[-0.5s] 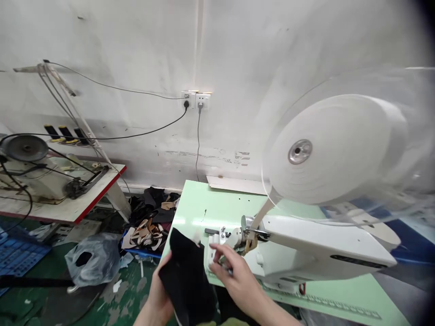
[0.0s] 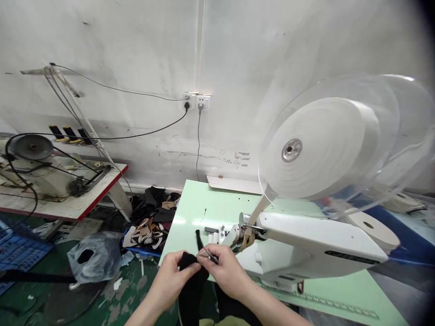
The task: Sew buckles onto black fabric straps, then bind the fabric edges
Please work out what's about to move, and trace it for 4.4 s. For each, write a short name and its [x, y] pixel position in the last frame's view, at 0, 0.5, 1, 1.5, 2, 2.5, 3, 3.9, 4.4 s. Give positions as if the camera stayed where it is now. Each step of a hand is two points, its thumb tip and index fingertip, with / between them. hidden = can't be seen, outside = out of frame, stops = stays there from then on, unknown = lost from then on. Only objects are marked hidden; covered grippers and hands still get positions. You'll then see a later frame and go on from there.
black fabric piece with strap: [194, 285] [198, 307] [210, 287] [235, 262] [241, 266] [238, 287] [228, 270] [254, 263] [252, 255]
metal thread snips: [211, 256] [254, 301] [280, 278] [279, 291] [266, 286] [254, 300] [255, 275] [288, 253] hidden
left hand: [199, 265]/[196, 270] [216, 317]/outside [232, 296]/[230, 293] [253, 232]/[247, 237] [249, 230]/[242, 235] [242, 292]/[230, 290] [252, 294]/[261, 283] [246, 235]/[237, 243] [247, 227]/[239, 234]
right hand: [198, 255]/[201, 264] [233, 302]/[232, 309] [271, 274]/[264, 270] [284, 297]/[272, 279] [272, 293]/[261, 281] [241, 296]/[233, 269] [239, 285]/[232, 274] [274, 251]/[268, 250] [271, 240]/[263, 238]

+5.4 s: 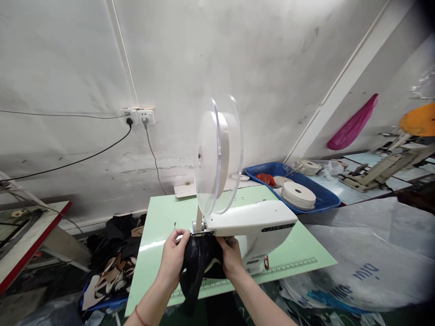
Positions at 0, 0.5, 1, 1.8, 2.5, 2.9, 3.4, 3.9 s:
black fabric piece with strap: [201, 260] [202, 286] [202, 277] [200, 247] [186, 233] [182, 231] stops
metal thread snips: hidden hidden outside [233, 267] [221, 245] [218, 242] [212, 240] [209, 241]
left hand: [192, 231]/[188, 239] [202, 291]/[204, 285] unknown
right hand: [217, 231]/[217, 233] outside/[225, 295] [251, 307]/[237, 290] [238, 252]/[222, 242] [221, 250]/[216, 240] [216, 246]/[217, 242] [214, 244]/[214, 241] [210, 245]/[212, 244]

